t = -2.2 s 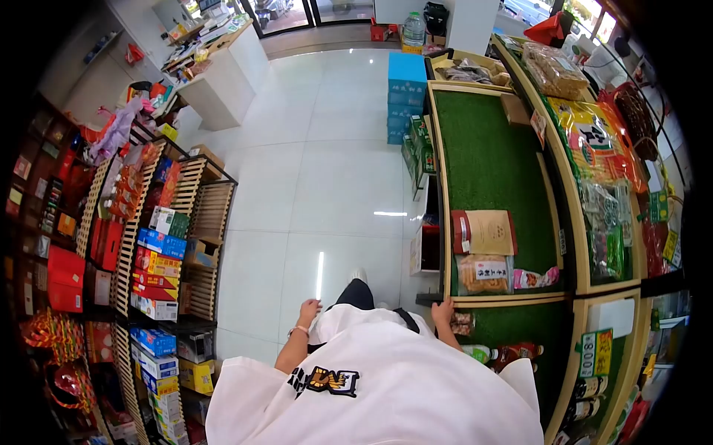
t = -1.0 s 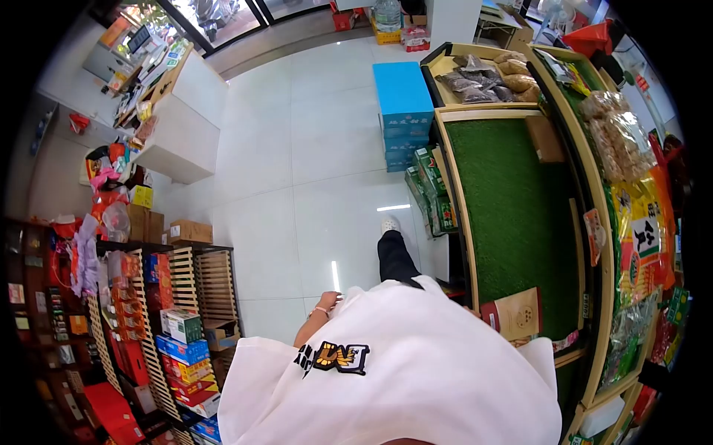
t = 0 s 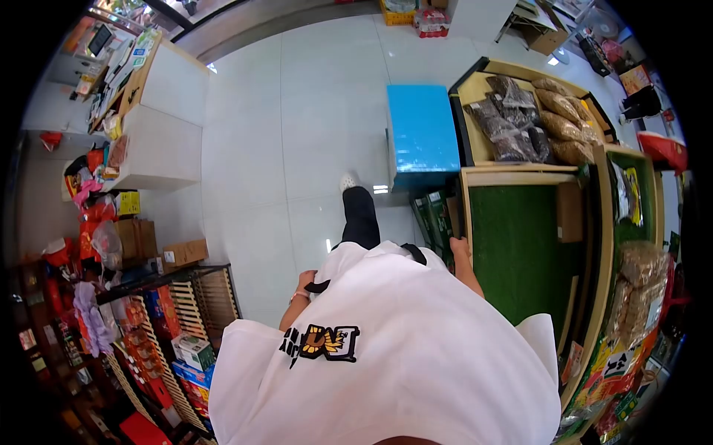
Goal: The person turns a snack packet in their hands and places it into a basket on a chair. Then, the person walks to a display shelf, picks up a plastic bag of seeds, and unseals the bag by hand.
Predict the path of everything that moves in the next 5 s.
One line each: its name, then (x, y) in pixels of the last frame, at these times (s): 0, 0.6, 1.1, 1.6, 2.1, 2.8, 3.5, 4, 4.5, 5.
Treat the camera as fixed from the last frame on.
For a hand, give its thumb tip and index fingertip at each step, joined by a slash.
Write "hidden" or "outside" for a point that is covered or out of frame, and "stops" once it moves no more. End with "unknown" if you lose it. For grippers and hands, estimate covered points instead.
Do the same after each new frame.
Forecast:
clear zip bag of dark seeds: (509, 91) (509, 91) (509, 91) (509, 91) (509, 91) (509, 91) (509, 91) (509, 91) (510, 98) (508, 65)
left hand: (317, 270)/(316, 269) (281, 135)/(285, 138) (282, 146)/(284, 146) (320, 31)/(323, 35) (361, 14)/(360, 18) (442, 22)/(439, 25) (497, 53)/(494, 56) (525, 93)/(527, 98) (527, 109)/(526, 114) (523, 65)/(521, 66)
right hand: (453, 238)/(463, 236) (397, 140)/(412, 140) (412, 120)/(425, 136) (414, 90)/(424, 108) (415, 86)/(421, 100) (406, 85)/(405, 91) (475, 79)/(470, 77) (490, 89)/(490, 91) (510, 110)/(504, 111) (499, 46)/(496, 46)

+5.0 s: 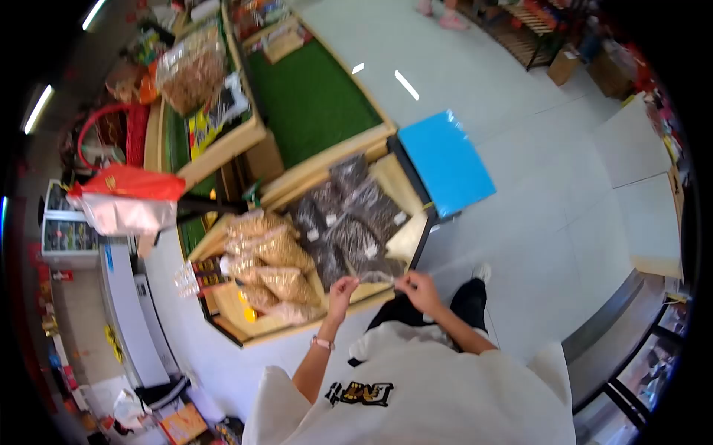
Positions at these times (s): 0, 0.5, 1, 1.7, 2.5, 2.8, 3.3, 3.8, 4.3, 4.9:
clear zip bag of dark seeds: (378, 273) (542, 249) (597, 231) (594, 85) (488, 22) outside outside outside outside outside
left hand: (357, 280)/(358, 279) (556, 265)/(555, 228) (596, 231)/(589, 220) (603, 80)/(584, 60) (481, 6)/(472, 9) outside outside outside outside outside
right hand: (399, 284)/(402, 285) (567, 285)/(569, 279) (639, 215)/(634, 207) (618, 82)/(608, 77) (488, 0)/(485, 8) outside outside outside outside outside

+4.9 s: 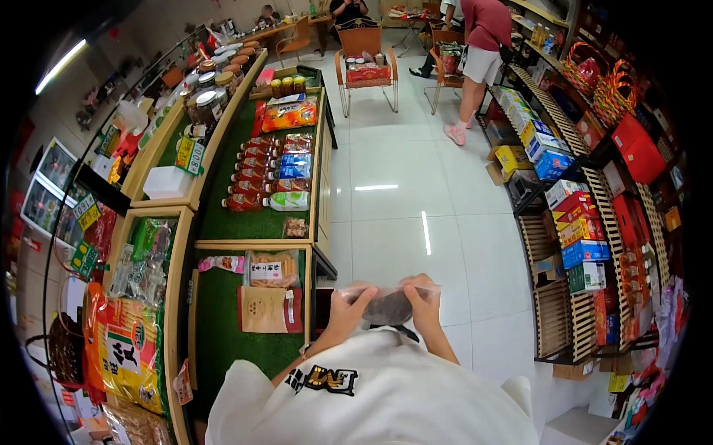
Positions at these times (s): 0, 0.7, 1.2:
clear zip bag of dark seeds: (387, 305) (396, 199) (384, 104)
left hand: (375, 290)/(377, 289) (390, 190)/(390, 193) (374, 95)/(376, 101)
right hand: (407, 285)/(403, 288) (420, 194)/(421, 192) (398, 101)/(399, 101)

